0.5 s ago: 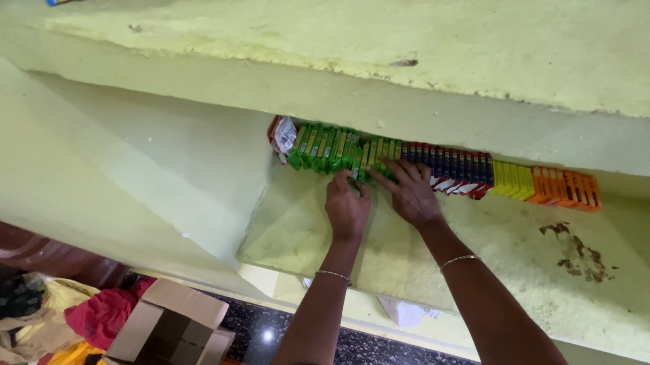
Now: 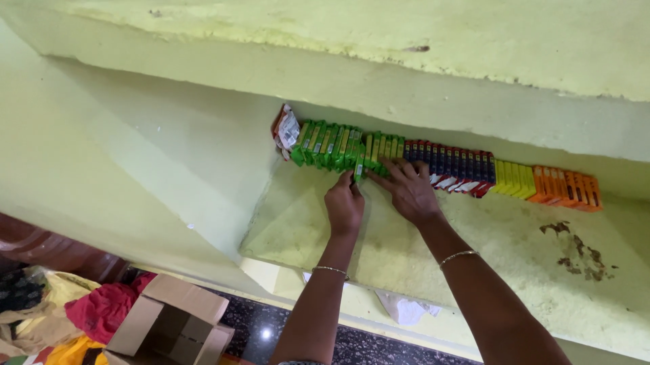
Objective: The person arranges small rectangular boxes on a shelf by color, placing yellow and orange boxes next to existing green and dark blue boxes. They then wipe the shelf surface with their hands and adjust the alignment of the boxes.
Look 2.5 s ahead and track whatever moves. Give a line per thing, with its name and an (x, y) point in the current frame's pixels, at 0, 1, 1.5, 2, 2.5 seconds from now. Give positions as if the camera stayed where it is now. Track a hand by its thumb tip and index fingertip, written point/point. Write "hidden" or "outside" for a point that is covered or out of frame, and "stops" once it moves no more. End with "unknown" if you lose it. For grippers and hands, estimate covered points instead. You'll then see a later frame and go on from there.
small green packet: (359, 166) (352, 171) (356, 167) (357, 152) (362, 146)
left hand: (353, 183)/(352, 170) (356, 180)/(343, 163) (352, 189)/(351, 172) (356, 167)/(357, 160) (356, 176)/(360, 155)
right hand: (395, 184)/(368, 170) (369, 207)/(377, 167) (382, 216)/(392, 180) (378, 208)/(389, 173) (391, 216)/(406, 180)

